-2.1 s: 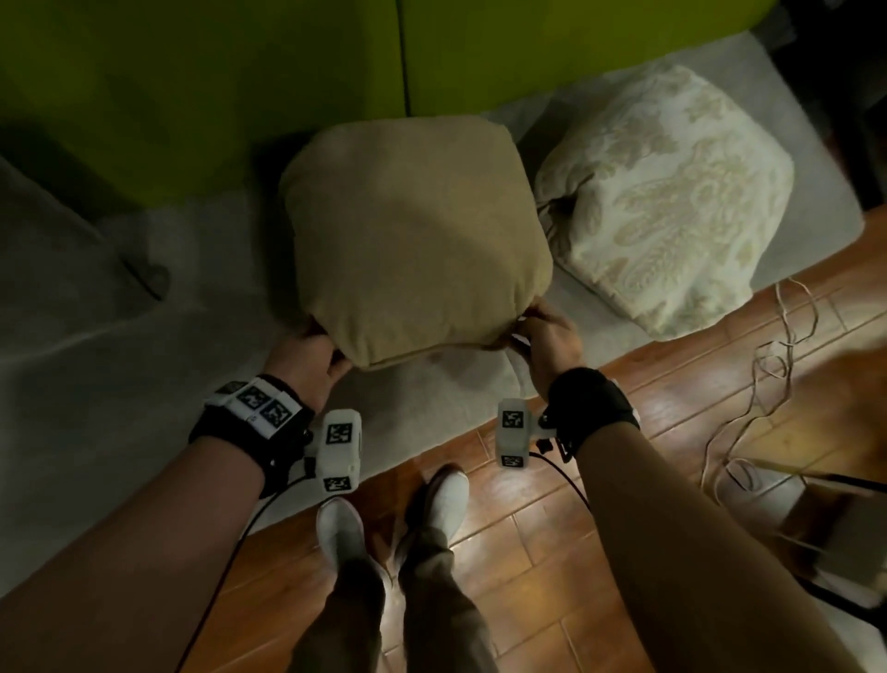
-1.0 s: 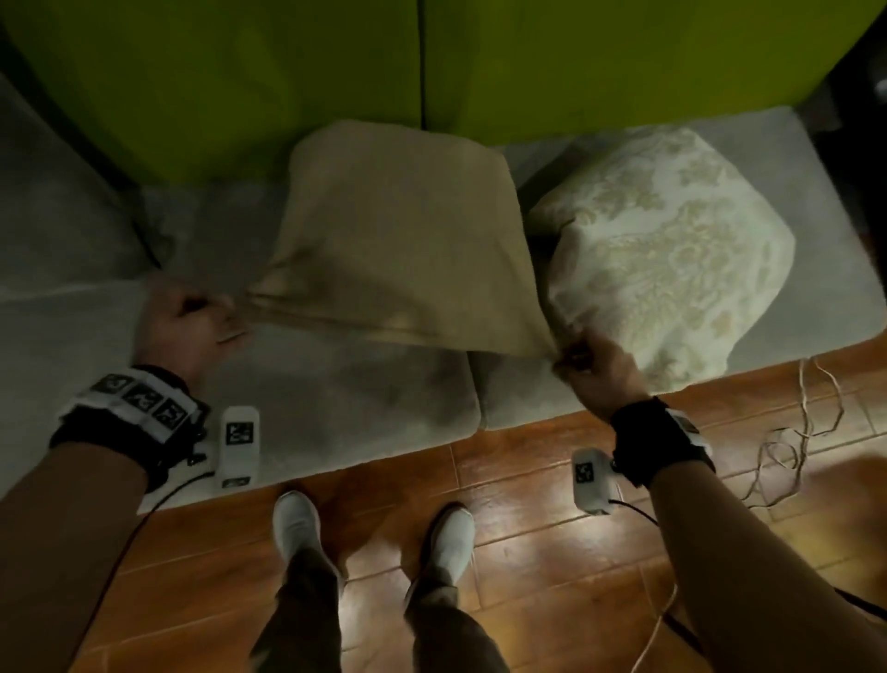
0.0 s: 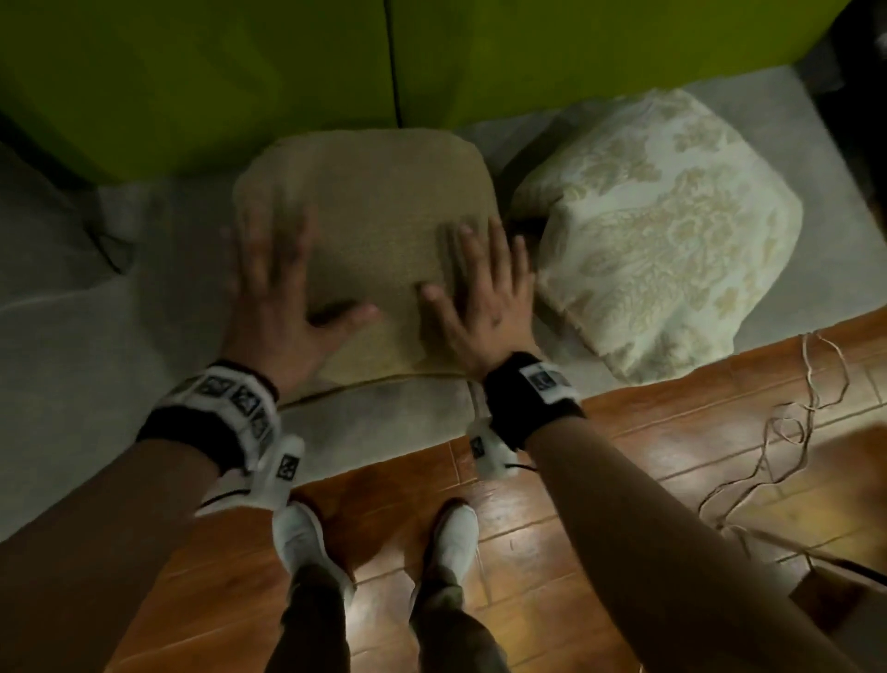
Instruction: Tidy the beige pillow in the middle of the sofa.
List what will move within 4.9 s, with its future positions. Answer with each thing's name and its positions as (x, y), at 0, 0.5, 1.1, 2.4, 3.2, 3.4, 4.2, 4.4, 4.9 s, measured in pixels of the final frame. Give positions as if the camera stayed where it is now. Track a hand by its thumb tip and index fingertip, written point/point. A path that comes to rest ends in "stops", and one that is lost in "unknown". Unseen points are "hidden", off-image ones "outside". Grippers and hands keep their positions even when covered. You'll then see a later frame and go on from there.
beige pillow: (371, 253) (382, 266) (376, 265) (375, 281) (341, 295) (319, 269) (371, 260) (375, 268) (389, 259)
left hand: (369, 311)/(304, 217) (400, 355)/(360, 277) (402, 356)/(363, 277) (273, 410)/(255, 385) (180, 416)/(176, 398) (185, 348)/(177, 316) (246, 416)/(251, 424) (223, 416)/(226, 418) (391, 310)/(338, 215)
right hand: (430, 286)/(462, 230) (434, 338)/(472, 295) (425, 352)/(461, 307) (335, 393)/(336, 324) (250, 507)/(246, 473) (282, 458)/(265, 427) (518, 386)/(527, 363) (543, 391)/(552, 367) (457, 318)/(471, 261)

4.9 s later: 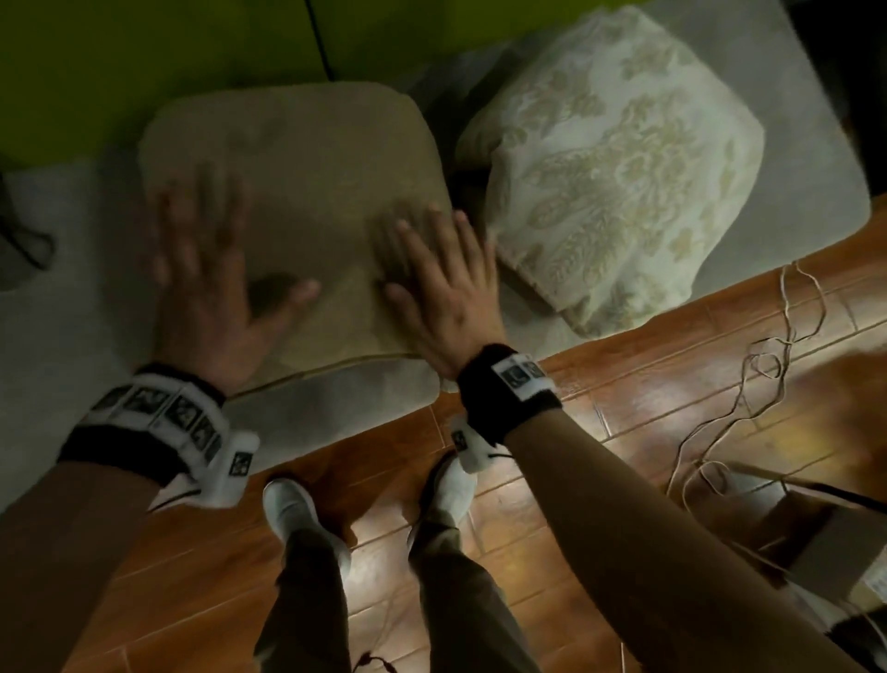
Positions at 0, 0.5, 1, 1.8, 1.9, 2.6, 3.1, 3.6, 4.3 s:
beige pillow: (302, 229) (325, 243) (320, 252) (276, 323) (264, 316) (265, 313) (261, 307) (268, 313) (268, 312)
left hand: (313, 285)/(234, 184) (366, 311)/(317, 232) (354, 327)/(306, 250) (159, 369)/(146, 386) (81, 315)/(105, 361) (149, 218)/(172, 229) (127, 216)/(127, 226) (122, 212)/(120, 224) (117, 238)/(110, 227)
right hand: (392, 287)/(402, 223) (445, 356)/(465, 311) (394, 298)/(406, 238) (397, 289)/(400, 277) (412, 225)/(422, 258) (352, 173)/(350, 196) (372, 139)/(381, 136) (370, 153)/(363, 115) (376, 132)/(373, 114)

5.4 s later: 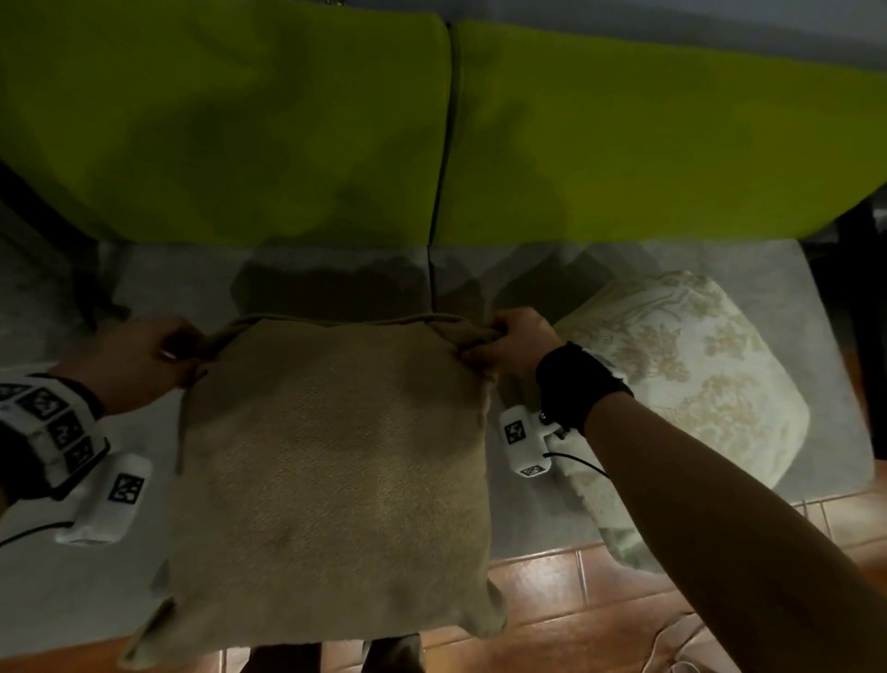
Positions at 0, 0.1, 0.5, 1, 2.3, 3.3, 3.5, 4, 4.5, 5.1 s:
beige pillow: (335, 479) (331, 480) (335, 490) (337, 483) (345, 458) (339, 461) (341, 466) (342, 461) (357, 471) (323, 462)
left hand: (204, 375)/(201, 353) (188, 359)/(179, 338) (197, 340)/(197, 332) (169, 326)/(175, 320) (341, 411)/(323, 348) (284, 381)/(295, 337) (316, 372)/(343, 335) (205, 301)/(193, 291) (197, 315)/(204, 310) (284, 428)/(288, 369)
right hand: (461, 354)/(478, 342) (461, 359)/(479, 340) (495, 339)/(500, 311) (502, 333)/(495, 322) (398, 416)/(407, 358) (457, 351)/(470, 303) (373, 364)/(369, 323) (474, 309)/(481, 296) (492, 319)/(493, 308) (328, 428)/(347, 364)

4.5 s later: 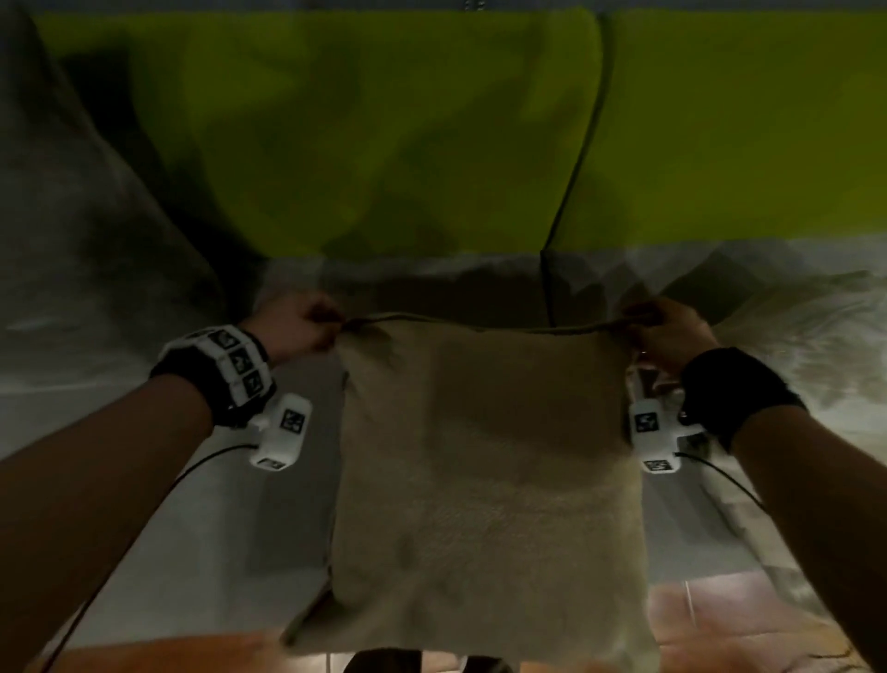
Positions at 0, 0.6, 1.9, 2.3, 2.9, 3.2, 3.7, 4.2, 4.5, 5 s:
beige pillow: (488, 486) (471, 479) (488, 486) (484, 469) (503, 508) (493, 499) (499, 500) (499, 500) (504, 499) (491, 507)
left hand: (337, 327)/(341, 322) (438, 443)/(431, 382) (417, 566)/(360, 488) (338, 658)/(313, 661) (477, 586)/(440, 486) (461, 615)/(420, 503) (481, 528)/(464, 426) (500, 492)/(461, 376) (420, 498)/(372, 414) (431, 531)/(424, 466)
right hand: (628, 328)/(626, 316) (486, 446)/(496, 379) (635, 631)/(629, 559) (647, 666)/(654, 629) (539, 602)/(544, 507) (555, 623)/(571, 524) (602, 526)/(611, 429) (585, 431)/(590, 347) (599, 445)/(612, 385) (527, 558)/(543, 475)

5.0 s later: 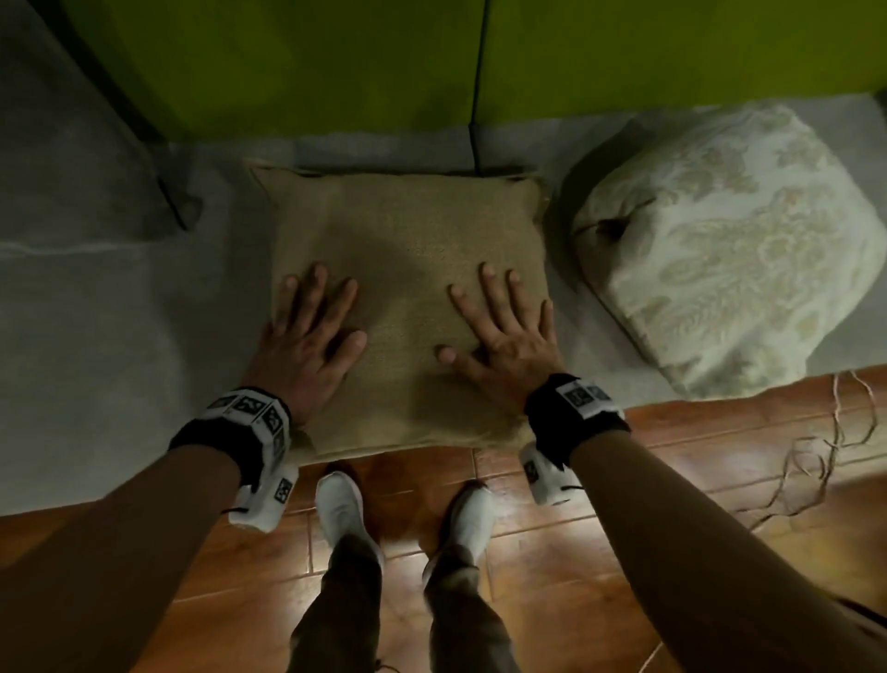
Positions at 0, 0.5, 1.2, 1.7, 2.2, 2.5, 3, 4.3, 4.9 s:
beige pillow: (410, 308) (404, 310) (404, 310) (411, 304) (409, 302) (412, 315) (416, 319) (428, 156) (412, 89)
left hand: (360, 339)/(350, 284) (374, 371)/(351, 295) (335, 426)/(318, 329) (369, 441)/(283, 344) (246, 438)/(257, 444) (251, 433)/(249, 438) (257, 370)/(258, 381) (347, 163)/(304, 104) (372, 110)/(296, 40)
right hand: (446, 354)/(459, 287) (441, 385)/(479, 298) (537, 454)/(587, 335) (513, 444)/(561, 347) (576, 450)/(582, 444) (586, 406)/(574, 395) (521, 333)/(529, 281) (541, 120)/(583, 103) (524, 101)/(556, 14)

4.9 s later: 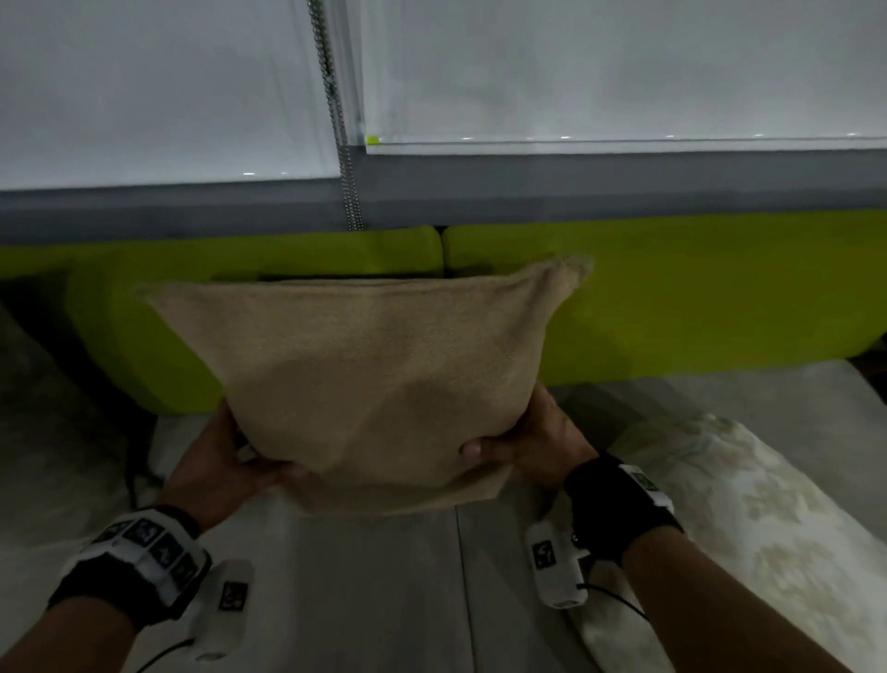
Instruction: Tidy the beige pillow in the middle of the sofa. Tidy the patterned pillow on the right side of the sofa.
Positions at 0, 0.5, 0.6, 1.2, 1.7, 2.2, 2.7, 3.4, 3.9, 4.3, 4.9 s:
beige pillow: (381, 386) (376, 399) (379, 403) (621, 510) stops
white floral patterned pillow: (741, 548) (741, 548) (741, 548) (706, 588) (762, 541) (748, 523) (728, 515) (724, 508) (733, 511) (742, 515) (737, 519)
left hand: (308, 466)/(261, 384) (300, 497)/(293, 451) (302, 558)/(292, 538) (690, 518)/(620, 450) (794, 586)/(658, 506) outside/(691, 667) outside/(760, 657) (720, 658)/(715, 648) outside outside outside
right hand: (463, 450)/(499, 358) (453, 446)/(513, 386) (477, 483)/(532, 418) outside outside outside outside outside outside outside outside

